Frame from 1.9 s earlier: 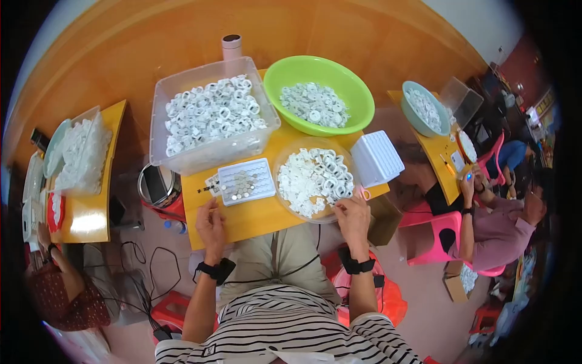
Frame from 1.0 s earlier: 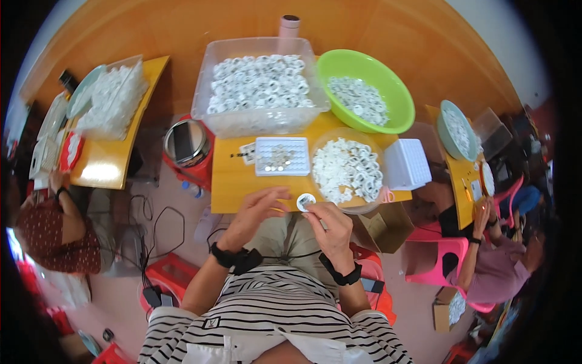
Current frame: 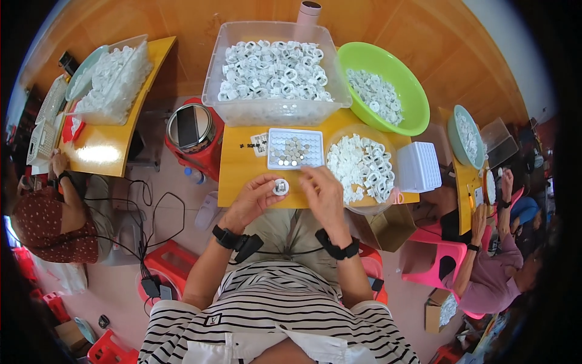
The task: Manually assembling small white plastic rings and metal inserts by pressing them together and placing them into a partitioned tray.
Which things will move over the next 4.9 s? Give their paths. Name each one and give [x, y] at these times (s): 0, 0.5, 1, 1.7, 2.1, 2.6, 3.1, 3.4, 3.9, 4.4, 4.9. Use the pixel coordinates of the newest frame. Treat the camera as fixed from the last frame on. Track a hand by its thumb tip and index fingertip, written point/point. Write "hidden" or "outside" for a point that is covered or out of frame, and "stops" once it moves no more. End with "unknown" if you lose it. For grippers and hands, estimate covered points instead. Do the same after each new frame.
white plastic ring housing: [280, 187] [280, 185] [280, 185] [286, 184] [285, 183] [284, 186] [282, 183] [281, 183] [282, 185] [280, 173] [301, 147]
small silver button cell: hidden hidden [308, 159] [300, 164] [288, 182] [285, 185] [283, 184] [282, 184] [283, 185] hidden hidden
left hand: [271, 182]/[280, 178] [271, 180]/[282, 178] [271, 180]/[283, 178] [278, 179]/[287, 176] [280, 178]/[287, 177] [278, 180]/[287, 179] [273, 175]/[283, 178] [273, 177]/[284, 179] [273, 178]/[284, 179] [270, 167]/[281, 167] [304, 151]/[304, 142]
right hand: [300, 184]/[302, 172] [308, 159]/[307, 154] [313, 161]/[311, 158] [305, 166]/[307, 163] [293, 185]/[293, 181] [292, 189]/[290, 185] [297, 190]/[294, 186] [292, 194]/[288, 186] [292, 198]/[287, 189] [306, 196]/[303, 187] [306, 209]/[304, 204]

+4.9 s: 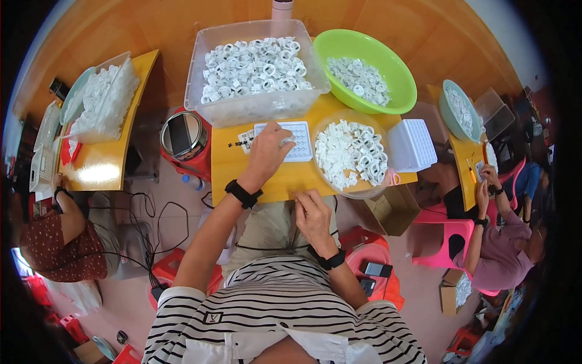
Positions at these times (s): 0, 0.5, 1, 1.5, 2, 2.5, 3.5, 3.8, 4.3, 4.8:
white plastic ring housing: [287, 140] [280, 135] [296, 177] [305, 182] [333, 169] [349, 162] [300, 141] [295, 137] [292, 139] [286, 133]
left hand: [291, 144]/[290, 135] [274, 130]/[280, 128] [283, 165]/[298, 167] [295, 170]/[307, 176] [331, 154]/[332, 165] [354, 152]/[351, 155] [305, 133]/[302, 134] [295, 131]/[291, 130] [296, 129]/[297, 132] [295, 138]/[293, 129]
right hand: [299, 201]/[297, 195] [298, 201]/[295, 195] [319, 185]/[321, 177] [316, 189]/[316, 182] [342, 182]/[341, 172] [350, 168]/[352, 161] [306, 146]/[307, 142] [302, 144]/[301, 141] [297, 143]/[297, 140] [304, 143]/[303, 141]

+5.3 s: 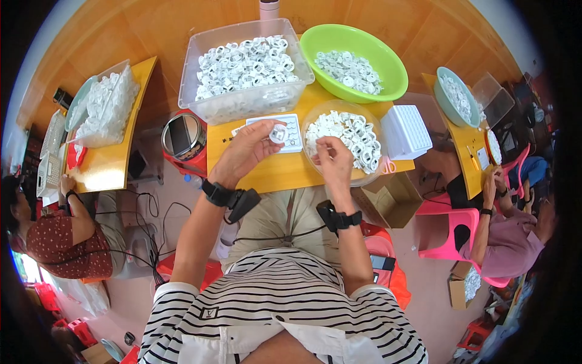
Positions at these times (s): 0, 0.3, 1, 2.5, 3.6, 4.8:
white plastic ring housing: [278, 134] [305, 154] [315, 166] [297, 189] [273, 168] [273, 168]
small silver button cell: hidden hidden hidden hidden [296, 139] [274, 168]
left hand: [269, 122]/[281, 123] [295, 142]/[307, 146] [307, 152]/[318, 157] [290, 183]/[297, 183] [265, 163]/[272, 163] [266, 164]/[274, 163]
right hand: [319, 146]/[318, 143] [353, 173]/[351, 169] [368, 193]/[368, 190] [363, 192]/[362, 188] [299, 143]/[302, 140] [281, 169]/[279, 165]

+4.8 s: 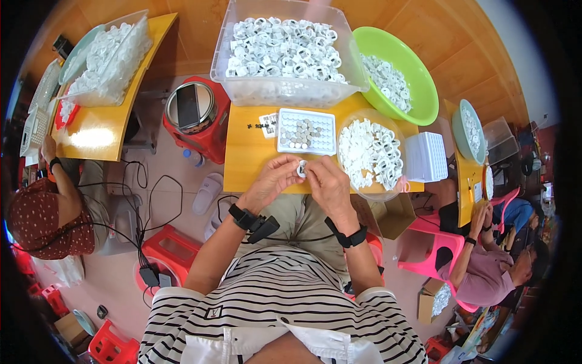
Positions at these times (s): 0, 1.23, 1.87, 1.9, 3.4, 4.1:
white plastic ring housing: [302, 168] [299, 166] [301, 167] [300, 168] [304, 171] [308, 181]
small silver button cell: hidden [319, 131] [307, 163] [305, 164] [304, 172] [308, 181]
left hand: [294, 162]/[302, 163] [288, 157]/[300, 160] [292, 159]/[301, 161] [292, 160]/[302, 162] [297, 164]/[305, 166] [306, 180]/[311, 176]
right hand: [311, 171]/[310, 167] [325, 132]/[322, 127] [313, 161]/[311, 157] [313, 164]/[310, 160] [308, 171]/[311, 168] [311, 182]/[315, 179]

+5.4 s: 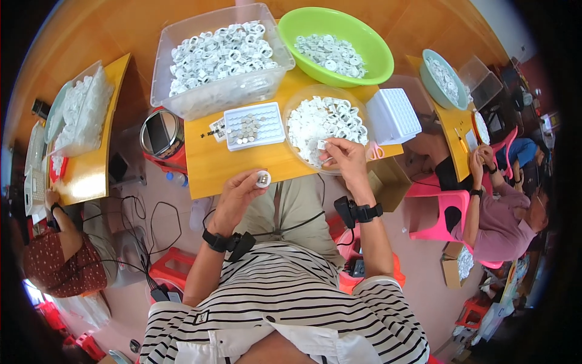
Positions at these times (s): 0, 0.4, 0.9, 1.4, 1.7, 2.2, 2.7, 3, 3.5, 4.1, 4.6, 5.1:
white plastic ring housing: [262, 179] [271, 179] [272, 183] [274, 186] [275, 190] [275, 182] [274, 183] [273, 182] [263, 179] [261, 179] [261, 179] [266, 172]
small white plastic cover: [321, 145] [282, 176] [275, 183] [275, 186] [275, 190] [275, 182] [274, 183] [273, 182] [263, 179] [261, 179] [261, 179] [266, 173]
left hand: [254, 175]/[262, 170] [261, 176]/[271, 170] [263, 177]/[274, 172] [266, 179]/[276, 174] [272, 183]/[280, 179] [271, 181]/[276, 175] [270, 181]/[272, 176] [271, 179]/[273, 175] [255, 180]/[261, 172] [257, 182]/[261, 171] [256, 182]/[259, 171] [263, 182]/[266, 171]
right hand: [327, 146]/[322, 144] [291, 175]/[285, 170] [281, 185]/[279, 178] [283, 184]/[281, 179] [283, 186]/[281, 183] [281, 184]/[281, 180] [277, 180]/[279, 179] [276, 179]/[279, 178] [269, 182]/[268, 169] [264, 184]/[264, 171] [265, 181]/[268, 172] [273, 179]/[275, 175]

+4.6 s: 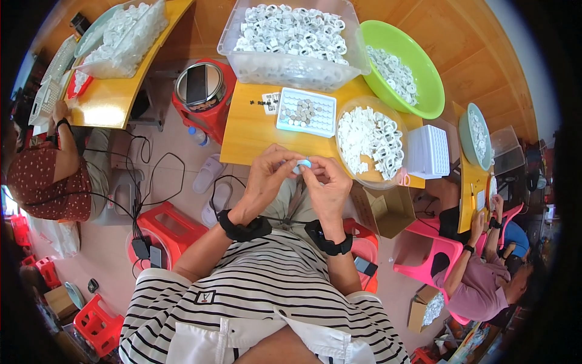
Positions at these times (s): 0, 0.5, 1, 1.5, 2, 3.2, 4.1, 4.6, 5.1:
white plastic ring housing: [302, 166] [311, 160] [323, 161] [420, 97] hidden hidden hidden hidden hidden
small white plastic cover: [302, 166] [311, 161] [323, 161] hidden hidden hidden hidden hidden hidden
white plastic ring housing: hidden hidden hidden hidden hidden [378, 143] [325, 157] [326, 155] [322, 166]
left hand: [296, 166]/[303, 157] [305, 169]/[313, 159] [309, 160]/[313, 153] [286, 145]/[281, 148] [284, 145]/[280, 147] [286, 142]/[282, 144] [316, 152]/[329, 145] [316, 164]/[324, 143] [310, 156]/[321, 155]
right hand: [306, 168]/[312, 161] [316, 170]/[321, 166] [330, 167]/[335, 165] [423, 97]/[424, 93] [405, 158]/[404, 153] [379, 143]/[380, 139] [333, 151]/[333, 136] [336, 161]/[335, 153] [332, 160]/[329, 155]

